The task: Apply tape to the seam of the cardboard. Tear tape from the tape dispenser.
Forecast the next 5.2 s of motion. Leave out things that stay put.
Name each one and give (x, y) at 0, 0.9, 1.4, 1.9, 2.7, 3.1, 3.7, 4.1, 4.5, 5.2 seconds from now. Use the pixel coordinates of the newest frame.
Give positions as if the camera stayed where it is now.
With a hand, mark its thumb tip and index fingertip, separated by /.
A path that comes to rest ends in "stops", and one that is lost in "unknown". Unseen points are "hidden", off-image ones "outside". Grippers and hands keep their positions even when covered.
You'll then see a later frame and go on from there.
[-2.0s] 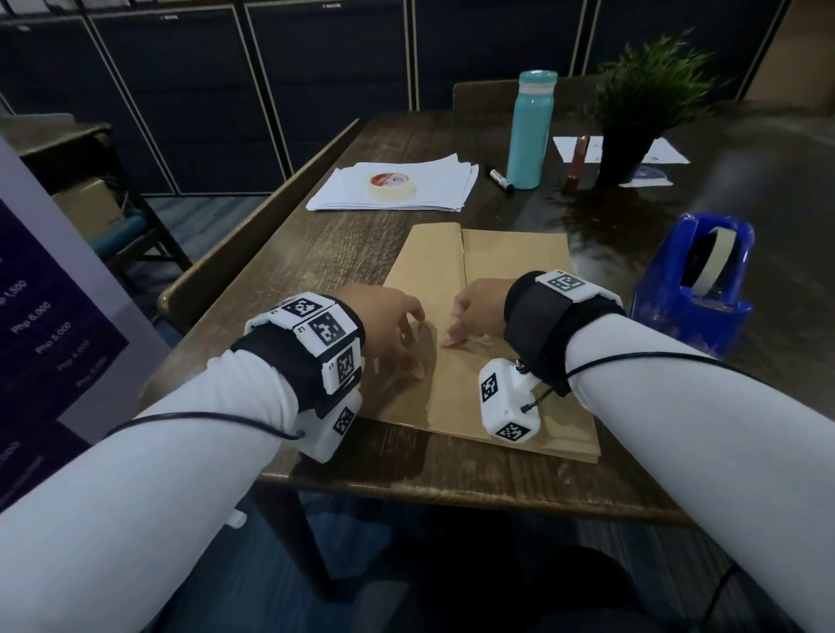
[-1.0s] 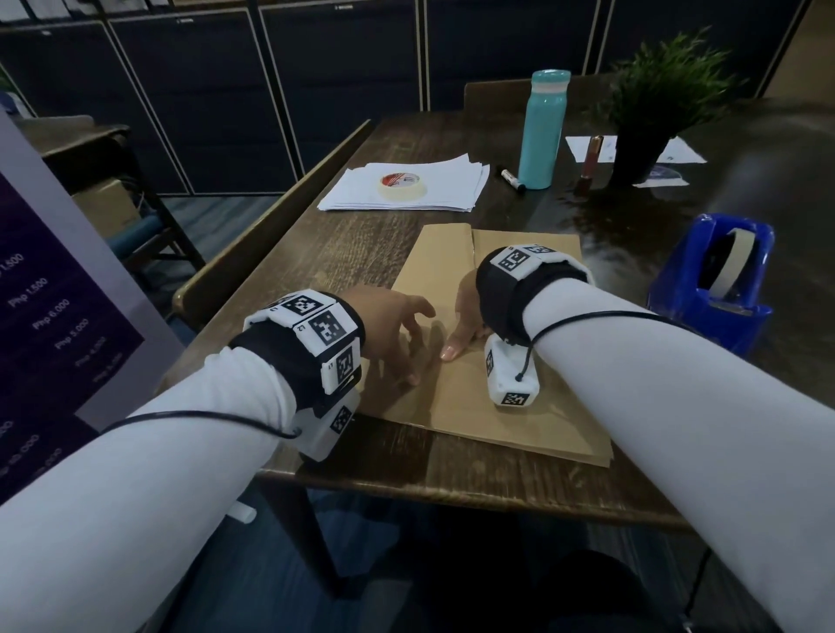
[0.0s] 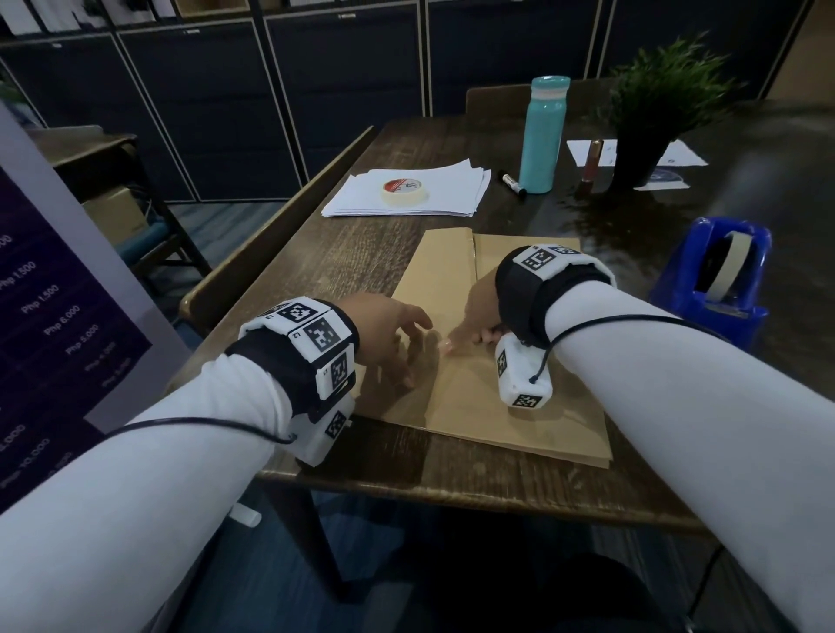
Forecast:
brown paper envelope: (480, 348) (480, 348) (480, 348) (463, 356) (473, 356) stops
blue tape dispenser: (712, 287) (712, 287) (712, 287) (712, 287) (712, 287) (709, 321) (688, 309) (661, 314) stops
left hand: (411, 386)/(431, 324) (405, 382)/(426, 331) (406, 387)/(426, 333) (389, 382)/(409, 346) (536, 293)/(534, 286) (684, 321)/(668, 283) (675, 316)/(664, 295) (650, 325)/(651, 306) (648, 324)/(642, 306) (667, 277)/(649, 301)

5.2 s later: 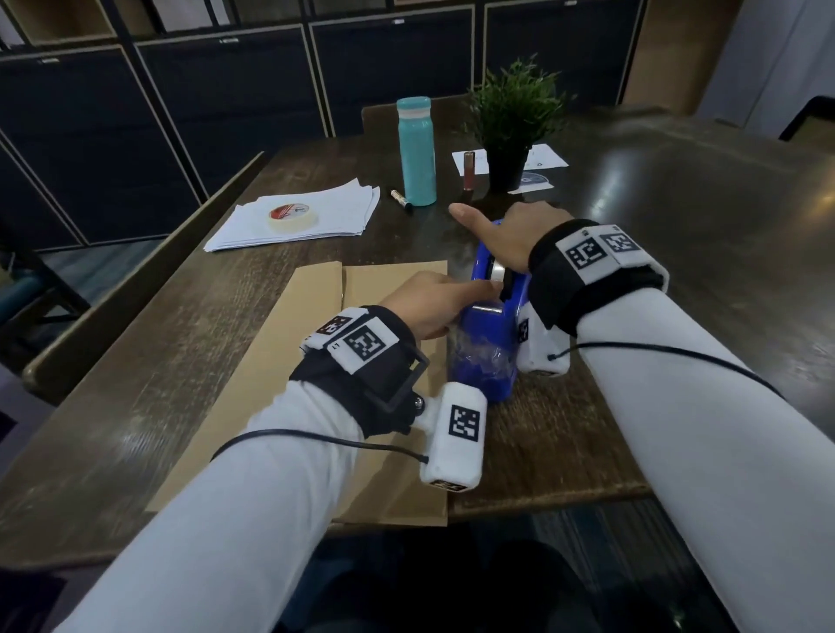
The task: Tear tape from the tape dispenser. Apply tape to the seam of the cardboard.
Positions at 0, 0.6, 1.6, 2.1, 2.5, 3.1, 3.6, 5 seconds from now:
blue tape dispenser: (488, 320) (492, 315) (493, 314) (493, 313) (493, 314) (483, 293) stops
clear tape strip: hidden hidden (493, 304) (485, 317) (483, 322) (384, 303) (325, 297) (309, 352)
left hand: (500, 279)/(495, 301) (500, 278)/(499, 293) (494, 307)/(495, 322) (490, 314)/(493, 329) (491, 322)/(483, 336) (365, 284)/(401, 320) (291, 303)/(330, 308) (261, 381)/(287, 373)
right hand: (452, 209)/(510, 264) (453, 219)/(516, 270) (451, 220)/(514, 269) (452, 223)/(513, 267) (454, 222)/(514, 270) (464, 210)/(497, 202) (335, 284)/(325, 294) (303, 332)/(318, 342)

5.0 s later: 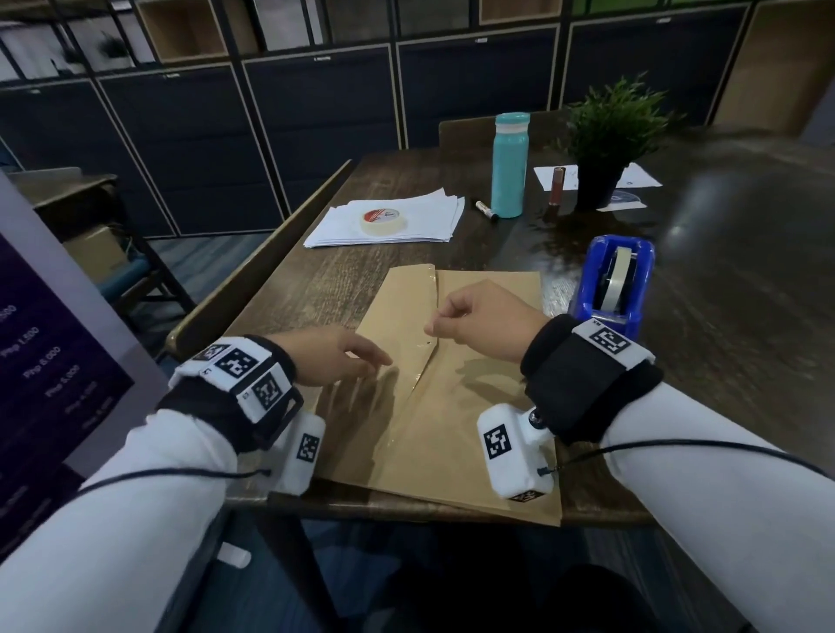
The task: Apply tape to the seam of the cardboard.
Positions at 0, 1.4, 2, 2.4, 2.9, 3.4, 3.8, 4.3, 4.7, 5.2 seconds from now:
clear tape strip: (425, 343) (406, 390) stops
left hand: (375, 366)/(395, 362) (378, 404)/(398, 360) (385, 396)/(395, 356) (398, 384)/(398, 367) (405, 400)/(389, 360) (411, 410)/(391, 360) (411, 411)/(390, 362) (411, 408)/(391, 362) (388, 396)/(393, 357) (389, 401)/(392, 360)
right hand: (422, 325)/(434, 335) (407, 371)/(425, 375) (407, 374)/(424, 376) (409, 377)/(423, 377) (410, 376)/(423, 378) (406, 377)/(425, 376) (409, 380)/(421, 383) (411, 381)/(433, 366) (401, 378)/(437, 368) (396, 403)/(440, 370)

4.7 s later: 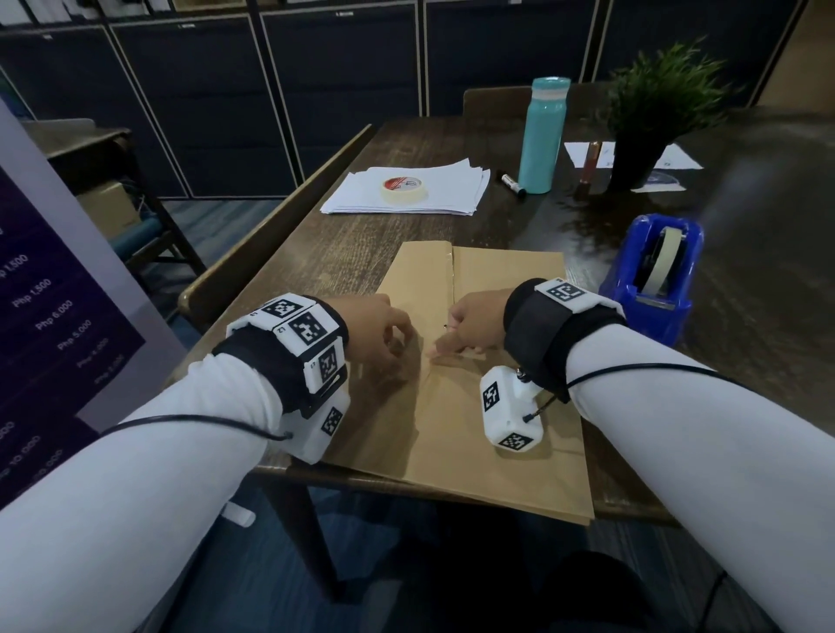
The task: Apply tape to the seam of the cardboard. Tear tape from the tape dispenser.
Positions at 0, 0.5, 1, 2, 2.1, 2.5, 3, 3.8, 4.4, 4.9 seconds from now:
blue tape dispenser: (654, 283) (654, 283) (654, 283) (654, 283) (654, 283) (654, 283) (654, 283) (658, 314) stops
left hand: (406, 372)/(412, 331) (407, 377)/(411, 335) (408, 378)/(411, 332) (405, 379)/(408, 333) (405, 378)/(408, 332) (406, 377)/(410, 337) (389, 356)/(403, 325) (647, 253)/(649, 295) (675, 271)/(658, 294) (660, 269)/(667, 291)
right hand: (421, 354)/(458, 346) (414, 379)/(460, 348) (447, 352)/(466, 342) (411, 382)/(460, 342) (414, 378)/(458, 346) (457, 336)/(463, 343) (507, 277)/(492, 283) (636, 196)/(671, 242) (614, 200)/(667, 262) (614, 201)/(671, 263)

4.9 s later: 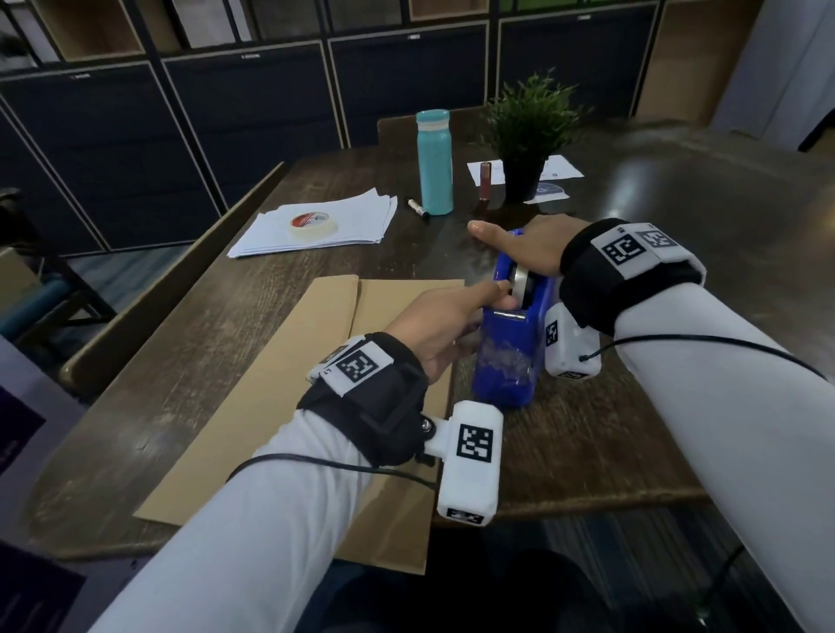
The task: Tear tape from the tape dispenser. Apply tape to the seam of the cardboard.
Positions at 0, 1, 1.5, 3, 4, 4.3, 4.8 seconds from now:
blue tape dispenser: (514, 324) (514, 322) (514, 322) (499, 298) stops
clear tape strip: (513, 296) (507, 323) (506, 324) (366, 282) (313, 299) (318, 297) (331, 351)
left hand: (508, 283)/(514, 302) (512, 326)/(518, 345) (510, 325)/(513, 350) (321, 277)/(378, 292) (281, 298)/(327, 298) (276, 328)/(312, 319) (286, 379)/(312, 386)
right hand: (467, 225)/(528, 273) (466, 228)/(529, 268) (466, 228)/(530, 271) (388, 265)/(376, 286) (308, 291)/(318, 294) (313, 279)/(315, 286) (324, 338)/(333, 347)

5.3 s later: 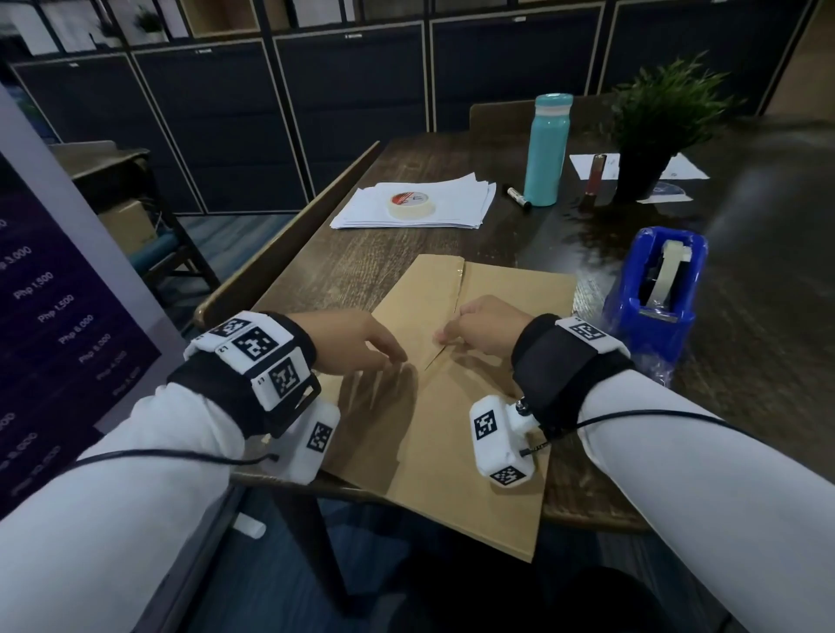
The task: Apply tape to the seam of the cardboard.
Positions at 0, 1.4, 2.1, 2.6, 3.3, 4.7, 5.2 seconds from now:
left hand: (389, 358)/(410, 357) (403, 357)/(414, 350) (430, 371)/(420, 317) (428, 376)/(413, 302) (425, 374)/(414, 303) (414, 372)/(406, 330) (416, 373)/(410, 325)

